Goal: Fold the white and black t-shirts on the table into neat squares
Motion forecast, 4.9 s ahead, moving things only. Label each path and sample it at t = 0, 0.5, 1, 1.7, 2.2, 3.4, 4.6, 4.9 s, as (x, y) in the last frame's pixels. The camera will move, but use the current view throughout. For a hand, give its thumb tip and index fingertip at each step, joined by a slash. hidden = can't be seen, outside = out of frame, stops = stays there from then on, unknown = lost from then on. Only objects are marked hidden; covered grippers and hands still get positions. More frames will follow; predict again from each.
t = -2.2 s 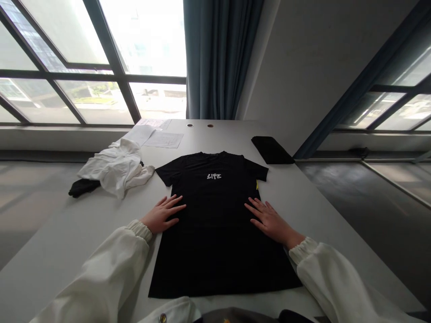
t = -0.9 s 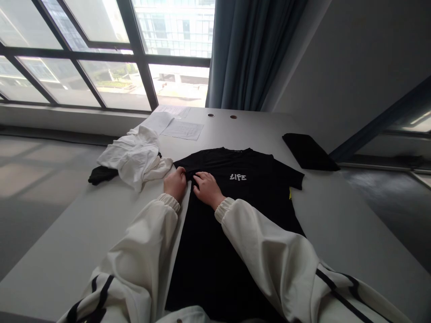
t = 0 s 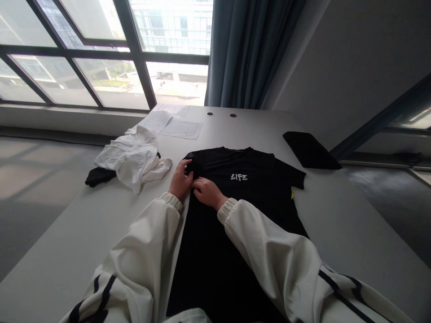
left hand: (191, 173)/(192, 161) (199, 180)/(209, 174) (186, 175)/(188, 172) (196, 178)/(197, 175) (195, 178)/(195, 177) (193, 180)/(199, 179) (194, 181)/(197, 183) (193, 180)/(196, 178)
right hand: (195, 189)/(189, 190) (219, 169)/(212, 167) (204, 179)/(197, 173) (200, 174)/(196, 167) (217, 161)/(214, 162) (222, 163)/(221, 163) (202, 156)/(202, 149) (202, 157)/(203, 149)

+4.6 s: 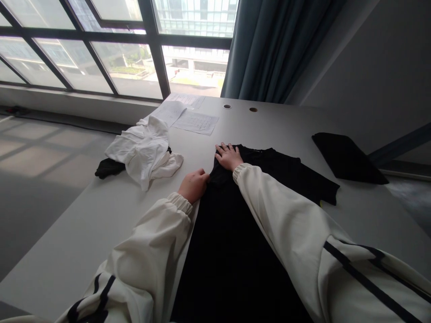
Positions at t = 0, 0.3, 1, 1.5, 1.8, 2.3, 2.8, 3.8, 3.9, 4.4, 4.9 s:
black printed t-shirt: (242, 229) (243, 230) (243, 230) (245, 229) (244, 230) (242, 233) (253, 235) (263, 239) (269, 245) (271, 236) (272, 234)
left hand: (205, 182)/(208, 183) (205, 180)/(208, 178) (214, 182)/(219, 178) (235, 210)/(228, 189) (231, 198)/(227, 180) (231, 200)/(226, 182) (230, 199)/(226, 181) (304, 209)/(295, 191) (310, 215)/(301, 196) (328, 225)/(320, 204) (332, 235)/(327, 217)
right hand: (215, 154)/(216, 145) (216, 154)/(217, 146) (216, 154)/(217, 145) (220, 153)/(221, 151) (220, 153)/(222, 154) (221, 152)/(224, 149) (271, 177)/(271, 167) (325, 194)/(322, 186) (322, 194)/(318, 187) (333, 190)/(326, 176) (341, 191)/(319, 174)

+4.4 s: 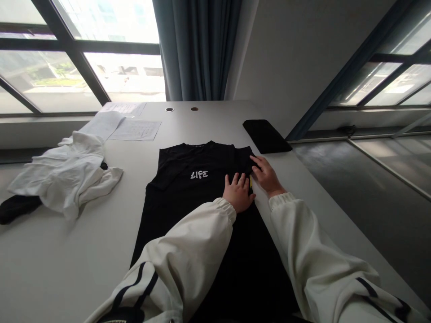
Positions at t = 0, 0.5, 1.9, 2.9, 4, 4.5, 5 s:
black printed t-shirt: (212, 220) (213, 218) (220, 218) (220, 216) (220, 216) (218, 214) (218, 213)
left hand: (257, 195)/(252, 180) (259, 202)/(257, 188) (221, 165)/(222, 167) (226, 168)/(221, 160) stops
right hand: (254, 166)/(250, 156) (252, 166)/(241, 156) (252, 178)/(247, 179) (233, 176)/(227, 166) (236, 167)/(232, 159) (230, 154)/(227, 147) (242, 150)/(239, 148)

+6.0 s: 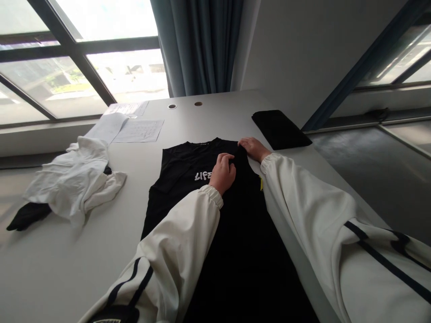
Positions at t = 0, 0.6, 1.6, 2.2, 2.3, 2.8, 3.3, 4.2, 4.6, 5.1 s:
black printed t-shirt: (222, 220) (223, 220) (225, 221) (210, 230) stops
left hand: (231, 164)/(234, 158) (225, 165)/(224, 161) (237, 170)/(232, 158) (232, 178)/(226, 165) (221, 187)/(217, 171) (158, 232)/(164, 213) (157, 225)/(159, 208) (157, 224)/(158, 209) (157, 224)/(159, 209) (147, 241)/(145, 231)

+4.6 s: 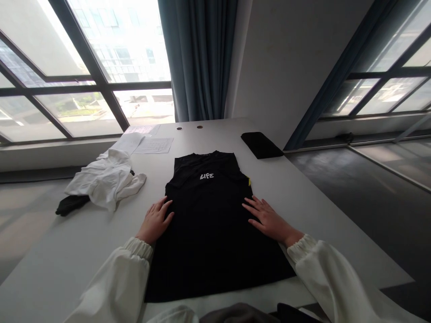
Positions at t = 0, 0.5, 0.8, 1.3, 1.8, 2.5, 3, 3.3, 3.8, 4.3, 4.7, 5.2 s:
black printed t-shirt: (210, 217) (210, 217) (210, 217) (210, 217) (202, 217) (207, 220) (218, 218) (219, 215) (218, 214) (218, 214) (218, 214) (223, 212)
left hand: (171, 212)/(172, 202) (164, 224)/(162, 217) (164, 224)/(162, 227) (157, 239)/(156, 228) (162, 242)/(164, 237) (167, 258)/(174, 254) (199, 253)/(206, 248) (218, 260)/(219, 242) (211, 254)/(212, 229) (208, 240)/(204, 218) (209, 245)/(205, 220) (207, 236)/(212, 227)
right hand: (249, 219)/(241, 205) (254, 224)/(247, 211) (255, 221)/(247, 210) (238, 207)/(233, 204) (174, 177)/(178, 176) (180, 169)/(177, 171) (197, 164)/(195, 164) (198, 172)/(199, 166) (200, 173)/(200, 164) (187, 168)/(190, 161) (187, 163)/(189, 156) (231, 161)/(229, 160)

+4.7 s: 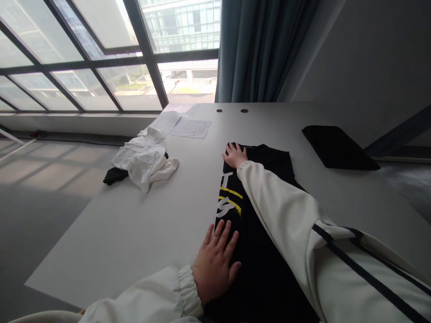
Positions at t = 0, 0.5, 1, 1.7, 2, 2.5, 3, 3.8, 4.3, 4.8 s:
black printed t-shirt: (253, 224) (260, 224) (265, 226) (265, 228) (260, 226) (250, 219) (250, 217) (248, 206) stops
left hand: (238, 262)/(238, 231) (239, 254)/(247, 244) outside outside outside (263, 321)/(257, 314) (263, 293)/(271, 265) (261, 272)/(270, 249) (214, 303)/(235, 266) (216, 256)/(220, 258)
right hand: (223, 153)/(226, 146) (282, 162)/(278, 159) (291, 171)/(283, 164) (288, 151)/(280, 152) (275, 143)/(268, 146) (252, 157)/(252, 151) (249, 158)/(252, 149) (261, 167)/(257, 160) (275, 281)/(258, 253) (293, 286)/(271, 272)

